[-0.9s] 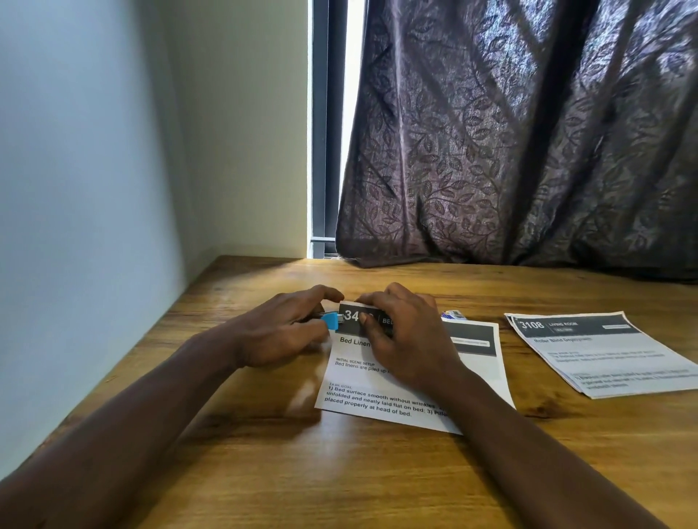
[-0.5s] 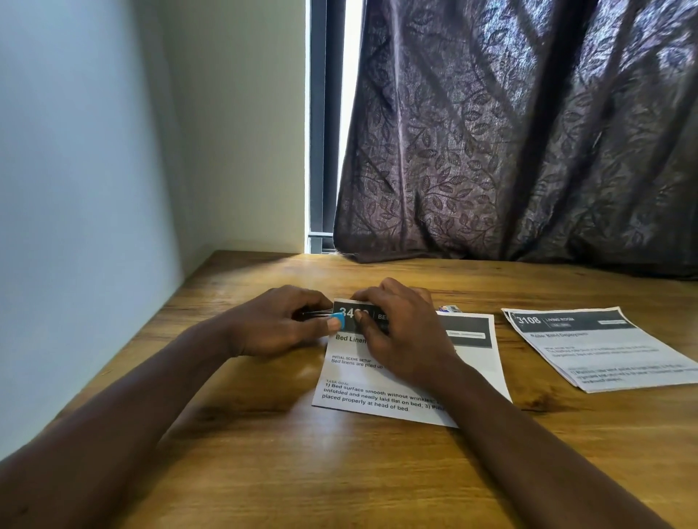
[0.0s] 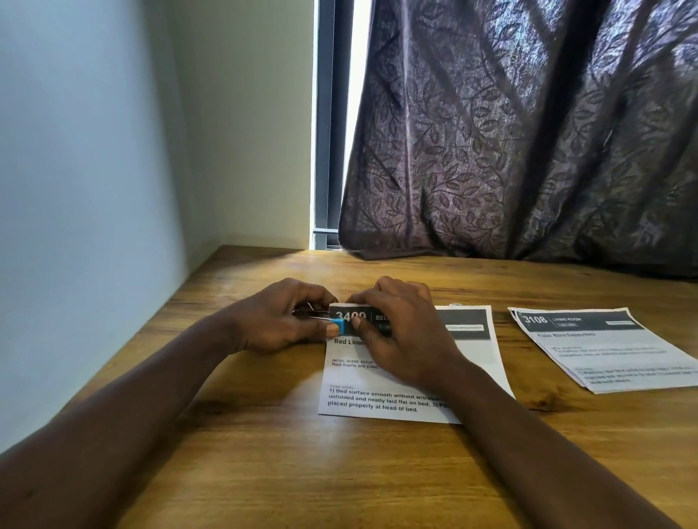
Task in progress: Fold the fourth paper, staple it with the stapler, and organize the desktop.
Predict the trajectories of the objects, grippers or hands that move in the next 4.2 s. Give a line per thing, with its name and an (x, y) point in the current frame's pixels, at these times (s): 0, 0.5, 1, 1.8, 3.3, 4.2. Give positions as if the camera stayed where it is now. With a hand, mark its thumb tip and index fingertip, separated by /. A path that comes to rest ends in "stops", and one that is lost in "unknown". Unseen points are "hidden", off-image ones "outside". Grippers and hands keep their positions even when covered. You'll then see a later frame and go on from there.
blue and silver stapler: (325, 320) (309, 298) (313, 322) stops
folded printed paper numbered 3409: (414, 364) (412, 365) (412, 364) (585, 296) (627, 348) (590, 308)
left hand: (339, 325)/(346, 315) (325, 308)/(322, 293) (333, 301)/(326, 287) (477, 266)/(483, 267) (627, 382)/(582, 324) (551, 332)/(535, 310)
right hand: (352, 319)/(348, 299) (359, 314)/(352, 296) (361, 309)/(354, 289) outside (692, 373)/outside (688, 372)/outside

